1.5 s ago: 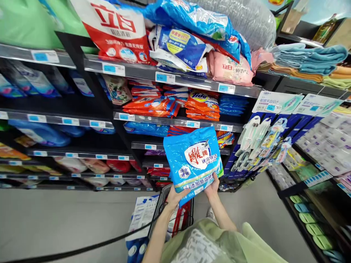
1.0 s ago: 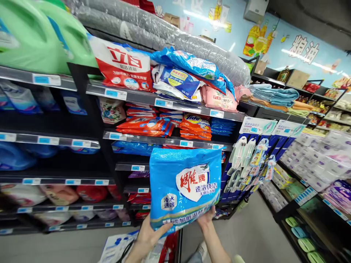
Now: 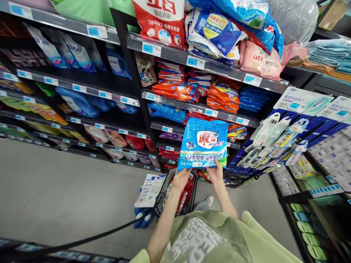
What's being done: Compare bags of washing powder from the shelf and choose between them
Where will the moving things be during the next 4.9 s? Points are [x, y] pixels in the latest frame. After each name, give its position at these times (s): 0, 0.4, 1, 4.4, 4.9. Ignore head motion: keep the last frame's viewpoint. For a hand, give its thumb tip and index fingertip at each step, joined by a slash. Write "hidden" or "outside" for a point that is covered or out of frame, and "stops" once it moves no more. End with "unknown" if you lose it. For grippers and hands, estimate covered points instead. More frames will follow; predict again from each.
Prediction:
right hand: [213, 157]/[214, 151] [210, 163]/[211, 156] [212, 166]/[211, 160] unknown

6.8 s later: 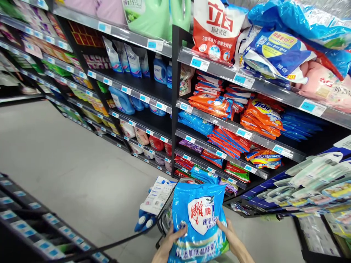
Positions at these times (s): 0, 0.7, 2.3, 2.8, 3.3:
blue Diao washing powder bag: [199, 221] [199, 220] [193, 178] [192, 186] [192, 193]
left hand: [186, 226]/[184, 216] [182, 218]/[181, 219] [178, 194]/[172, 181] [175, 203]/[171, 187] [174, 209]/[171, 193]
right hand: [218, 218]/[219, 219] [214, 215]/[211, 219] [206, 174]/[206, 173] unknown

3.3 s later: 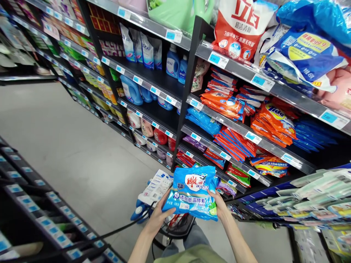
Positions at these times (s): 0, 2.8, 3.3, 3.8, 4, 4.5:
blue Diao washing powder bag: [194, 191] hidden hidden [212, 175] [215, 175] [223, 176]
blue and green washing powder bag: [203, 121] [202, 117] [199, 123] [200, 124] [196, 127] [191, 140]
left hand: [175, 205]/[172, 188] [213, 111]/[207, 112] [203, 122]/[199, 122] [202, 123]/[197, 124] [198, 127]/[193, 127] [184, 146]/[180, 145]

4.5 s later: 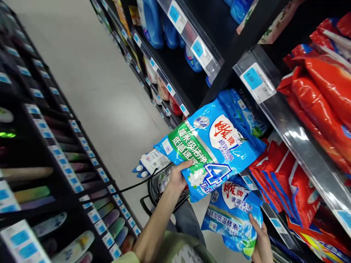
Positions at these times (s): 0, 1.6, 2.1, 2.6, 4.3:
blue Diao washing powder bag: [233, 213] [216, 215] [199, 207] [209, 169] [237, 105]
blue and green washing powder bag: [210, 148] [169, 181] stops
left hand: [194, 161]/[190, 147] [169, 188]/[167, 185] [174, 185]/[178, 185] [173, 151]/[188, 149] [235, 111]/[237, 93]
right hand: [246, 217]/[250, 207] [223, 220]/[227, 222] [210, 212]/[210, 211] [246, 185]/[239, 174] [251, 124]/[245, 122]

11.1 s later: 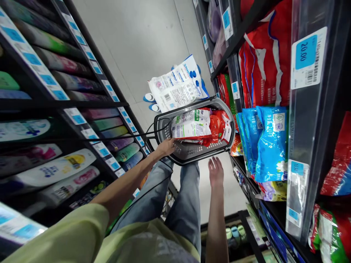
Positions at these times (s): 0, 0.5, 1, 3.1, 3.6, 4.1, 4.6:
left hand: [174, 147]/[177, 141] [238, 151]/[237, 139] [269, 135]/[262, 129] unknown
right hand: [218, 160]/[217, 158] [255, 160]/[262, 156] [263, 165]/[269, 159] unknown

